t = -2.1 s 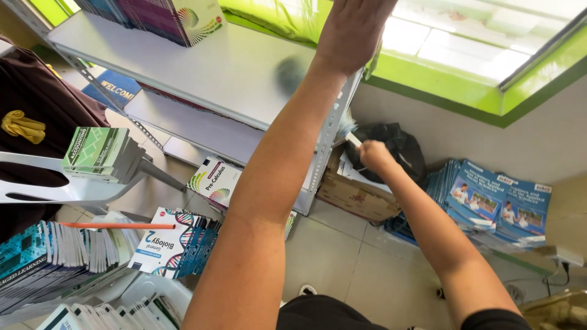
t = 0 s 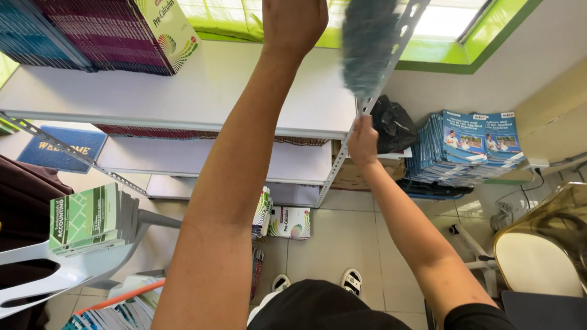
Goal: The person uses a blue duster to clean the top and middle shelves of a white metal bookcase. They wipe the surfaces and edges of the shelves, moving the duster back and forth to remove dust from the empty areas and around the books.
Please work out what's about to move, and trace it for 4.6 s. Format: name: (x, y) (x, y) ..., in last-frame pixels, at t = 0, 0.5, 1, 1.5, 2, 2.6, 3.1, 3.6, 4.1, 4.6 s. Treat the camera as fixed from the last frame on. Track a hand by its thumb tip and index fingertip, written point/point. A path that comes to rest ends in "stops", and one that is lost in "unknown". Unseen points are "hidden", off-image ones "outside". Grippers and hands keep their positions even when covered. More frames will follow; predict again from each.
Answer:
blue fluffy duster: (368, 55) (334, 48) (310, 27) (325, 44) (210, 22) (425, 36) (335, 18) outside outside outside
right hand: (361, 118)/(360, 124) (343, 111)/(349, 114) (346, 82)/(350, 81) (338, 108)/(341, 111) (273, 67)/(281, 67) (383, 115)/(382, 123) (385, 98)/(393, 85) (480, 43)/(483, 17) (487, 20)/outside (523, 23)/outside

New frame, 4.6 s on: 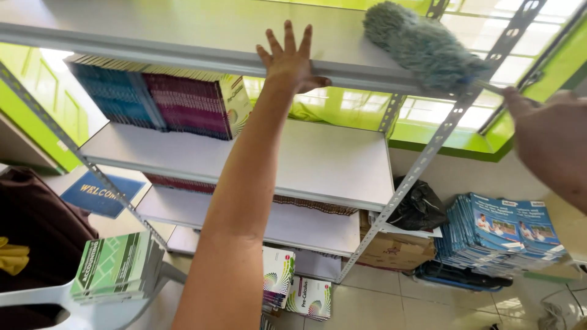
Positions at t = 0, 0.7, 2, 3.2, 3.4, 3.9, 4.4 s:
blue fluffy duster: (438, 57) (183, 25) (441, 45) (206, 36) (159, 38) (35, 39) outside
left hand: (329, 84)/(306, 22) (247, 73)/(210, 37) (391, 105)/(381, 35) (229, 90)/(186, 37) (186, 87)/(163, 57) (124, 101)/(57, 56) (112, 95)/(72, 69)
right hand: (520, 113)/(495, 77) (244, 74)/(244, 69) (442, 122)/(446, 107) (255, 88)/(251, 80) (226, 90)/(222, 88) (120, 66)/(116, 59) (57, 51)/(52, 47)

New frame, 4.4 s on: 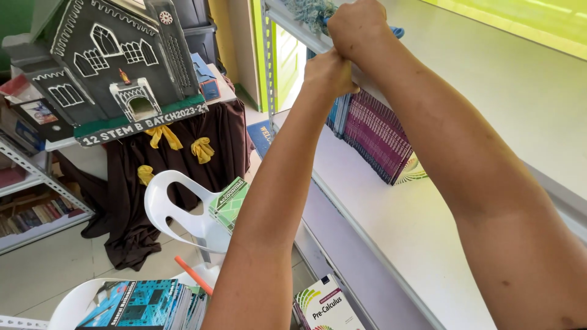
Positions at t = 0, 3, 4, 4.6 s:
blue fluffy duster: (314, 13) (546, 151) (314, 24) (396, 48)
right hand: (352, 41)/(350, 36) outside/(581, 224) (342, 48)/(340, 43) (432, 104)/(430, 103)

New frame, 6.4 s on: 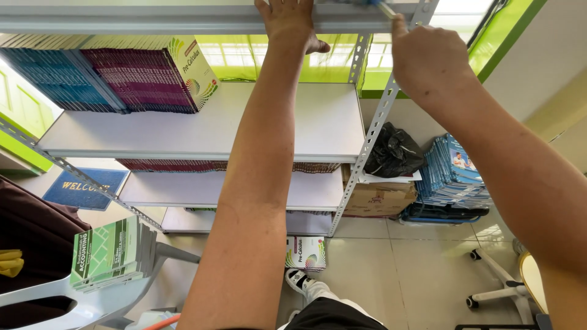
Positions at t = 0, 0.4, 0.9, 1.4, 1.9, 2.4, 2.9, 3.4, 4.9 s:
blue fluffy duster: (374, 3) (350, 1) outside outside outside (342, 9) (339, 61) (323, 91) (332, 142)
left hand: (326, 54)/outside (324, 55)/outside (322, 58)/outside (321, 55)/outside (316, 59)/outside (309, 56)/outside (303, 53)/outside (273, 74)/(272, 40) (297, 168)/(295, 143)
right hand: (414, 47)/(403, 10) (388, 57)/(378, 15) (336, 28)/(334, 9) (359, 43)/(362, 13) (345, 68)/(347, 34) (346, 99)/(354, 66) (351, 166)/(356, 143) (357, 186)/(357, 166) (340, 214)/(341, 188)

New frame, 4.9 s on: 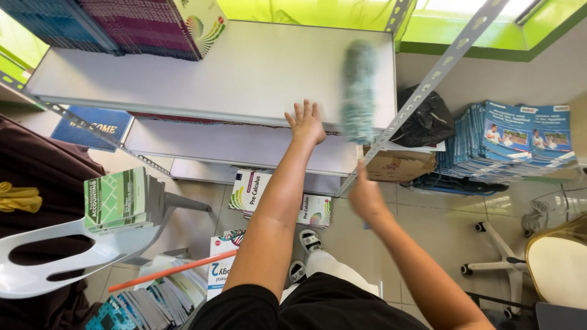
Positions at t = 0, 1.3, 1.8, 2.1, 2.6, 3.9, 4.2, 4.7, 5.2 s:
blue fluffy duster: (358, 105) (398, 57) (348, 65) (394, 38) (371, 85) (258, 61) (248, 61) (278, 94) (362, 90)
left hand: (314, 132)/(314, 103) (318, 134)/(311, 111) (321, 128)/(320, 121) (321, 131)/(320, 123) (335, 129)/(317, 111) (281, 115)/(257, 99) (281, 116)/(256, 101) (278, 113)/(254, 98) (316, 120)/(294, 100)
right hand: (358, 188)/(363, 159) (386, 115)/(395, 99) (351, 128)/(360, 111) (366, 112)/(377, 93) (354, 154)/(362, 137) (316, 102)/(303, 84) (300, 108)/(289, 91) (344, 145)/(332, 128) (380, 174)/(380, 143)

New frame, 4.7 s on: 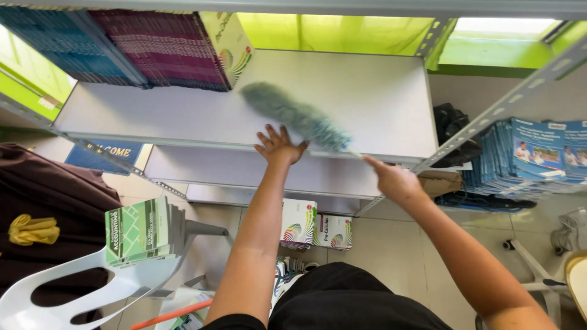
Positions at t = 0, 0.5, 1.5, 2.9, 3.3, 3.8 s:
blue fluffy duster: (310, 124) (397, 119) (368, 119) (205, 127) (163, 129) (135, 127)
left hand: (308, 143)/(281, 126) (346, 148)/(322, 128) (351, 148)/(330, 125) (227, 152)/(213, 145) (200, 147)/(175, 143) (189, 146)/(165, 153)
right hand: (381, 175)/(367, 158) (419, 205)/(417, 172) (386, 189)/(388, 171) (293, 160)/(269, 143) (254, 147)/(228, 135) (221, 128)/(197, 120)

